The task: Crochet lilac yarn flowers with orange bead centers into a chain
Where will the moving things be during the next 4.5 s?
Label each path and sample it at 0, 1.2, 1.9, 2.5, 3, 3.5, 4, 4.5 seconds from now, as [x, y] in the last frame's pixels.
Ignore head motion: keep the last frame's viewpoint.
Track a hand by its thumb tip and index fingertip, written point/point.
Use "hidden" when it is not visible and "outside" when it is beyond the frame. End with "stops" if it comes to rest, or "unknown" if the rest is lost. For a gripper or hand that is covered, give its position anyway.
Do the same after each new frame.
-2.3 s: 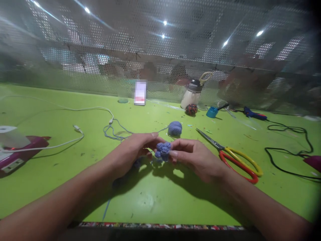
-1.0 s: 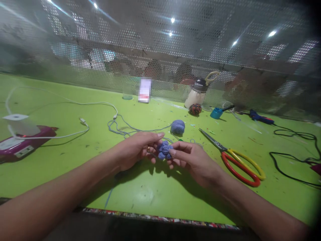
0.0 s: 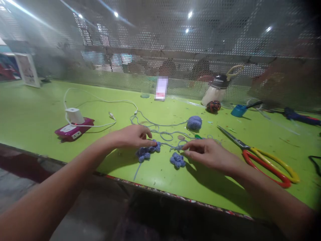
lilac flower chain with orange bead: [148, 151] [159, 141] [171, 154] [170, 153] [171, 150] [154, 152] [151, 149] [149, 151]
left hand: [157, 145]/[152, 141] [162, 145]/[162, 146] [185, 145]/[181, 148] [184, 142]/[181, 145] [175, 154]/[180, 140] [152, 156]/[164, 136] [148, 151]/[149, 142] [146, 148]/[146, 150]
right hand: [184, 154]/[182, 155] [193, 132]/[193, 135] [210, 110]/[212, 116] [208, 114]/[210, 118] [204, 115]/[207, 119] [195, 132]/[200, 134] [191, 132]/[196, 135] [193, 133]/[196, 136]

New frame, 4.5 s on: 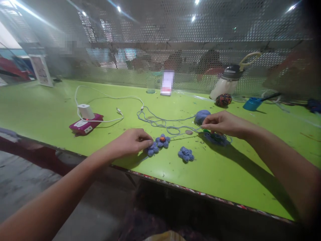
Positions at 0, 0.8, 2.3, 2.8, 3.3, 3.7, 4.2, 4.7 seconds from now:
lilac flower chain with orange bead: [157, 145] [163, 147] [164, 143] [164, 146] stops
left hand: [154, 142]/[154, 144] [157, 158]/[161, 146] [164, 134]/[165, 137] [160, 142]/[164, 146] [165, 136]/[163, 136] [174, 130]/[171, 133] [182, 132]/[176, 137] [182, 132]/[174, 139]
right hand: [201, 127]/[205, 131] [198, 121]/[202, 125] [201, 128]/[200, 128] [199, 129]/[199, 130] [205, 127]/[200, 127] [208, 112]/[206, 119] [194, 134]/[194, 140] [187, 152]/[190, 153]

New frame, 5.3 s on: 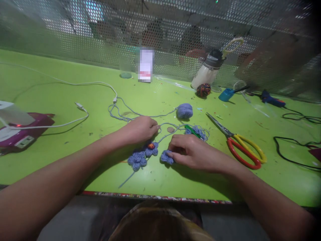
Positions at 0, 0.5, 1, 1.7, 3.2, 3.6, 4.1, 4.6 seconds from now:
single lilac crochet flower: [167, 157] [173, 142] [172, 143] [171, 143] [167, 140] [168, 138] stops
left hand: [160, 127]/[153, 136] [161, 129]/[153, 138] [161, 130]/[154, 139] [161, 131]/[153, 139] [161, 137]/[156, 142] [167, 138]/[169, 133] [164, 134]/[162, 138] [168, 137]/[164, 141]
right hand: [170, 153]/[172, 156] [175, 140]/[176, 143] [174, 140]/[173, 143] [173, 140]/[173, 142] [170, 138]/[171, 141] [172, 135]/[172, 139] stops

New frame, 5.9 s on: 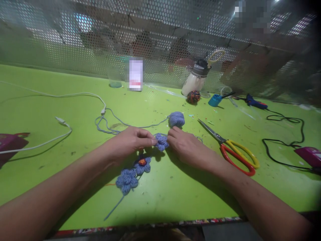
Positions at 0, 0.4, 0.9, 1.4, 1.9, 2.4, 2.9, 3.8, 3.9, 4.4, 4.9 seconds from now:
single lilac crochet flower: [161, 142] [164, 141] [163, 137] [158, 128] [159, 130] [158, 131] [160, 132] [158, 136] [158, 136] [160, 136] [161, 136]
green-handled crochet hook: [184, 138] [184, 138] [184, 138] [184, 138] [179, 136] [249, 102] [179, 138] [173, 140] stops
left hand: [159, 143]/[156, 147] [162, 142]/[159, 146] [162, 138]/[159, 141] [156, 130]/[155, 134] [156, 132]/[154, 136] [155, 133]/[153, 136] [159, 133]/[158, 138] [159, 136]/[157, 140] stops
right hand: [173, 143]/[171, 149] [171, 139]/[171, 142] [180, 137]/[179, 140] [209, 117]/[207, 126] [184, 140]/[187, 140] [253, 98]/[260, 92] [186, 141]/[181, 143] [187, 142]/[183, 147] [184, 143]/[182, 147] [186, 143]/[183, 148] [185, 141]/[185, 147]

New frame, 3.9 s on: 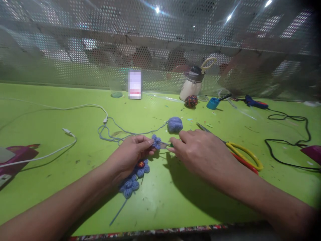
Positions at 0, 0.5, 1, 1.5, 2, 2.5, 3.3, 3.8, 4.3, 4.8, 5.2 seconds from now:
green-handled crochet hook: [172, 145] [172, 145] [173, 145] [173, 146] [172, 146] [178, 143] [178, 138] [180, 139] [177, 136] [177, 144] [178, 144]
left hand: [157, 142]/[153, 146] [156, 141]/[155, 145] [158, 141]/[155, 145] [157, 142]/[156, 145] [158, 143]/[156, 147] [156, 142]/[155, 143] [165, 144]/[163, 148] [166, 144]/[160, 150] [163, 145]/[161, 149] stops
right hand: [181, 147]/[180, 152] [182, 147]/[180, 152] [181, 145]/[182, 151] [182, 145]/[182, 153] [182, 147]/[182, 155] [170, 146]/[174, 148] [164, 149]/[169, 151] [165, 149]/[171, 149] [170, 138]/[170, 147] [181, 145]/[182, 149] [186, 147]/[187, 153]

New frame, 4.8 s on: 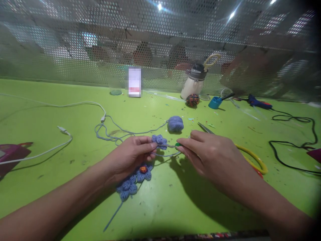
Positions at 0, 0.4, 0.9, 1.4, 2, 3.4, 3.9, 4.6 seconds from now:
single lilac crochet flower: [160, 142] [160, 143] [160, 145] [161, 149] [163, 145] [161, 147] [161, 145] [164, 146]
green-handled crochet hook: [178, 145] [179, 145] [178, 147] [175, 149] [171, 148] [169, 146] [170, 145] [173, 146]
left hand: [161, 146]/[160, 149] [162, 146]/[159, 150] [163, 148]/[157, 152] [162, 151]/[159, 152] [165, 147]/[165, 147] [157, 145]/[154, 142] [160, 143]/[162, 137] [160, 145]/[157, 144]
right hand: [182, 147]/[183, 150] [187, 148]/[188, 154] [188, 148]/[191, 159] [187, 149]/[188, 161] [179, 149]/[180, 156] [170, 147]/[172, 154] [169, 146]/[171, 153] [170, 147]/[175, 155]

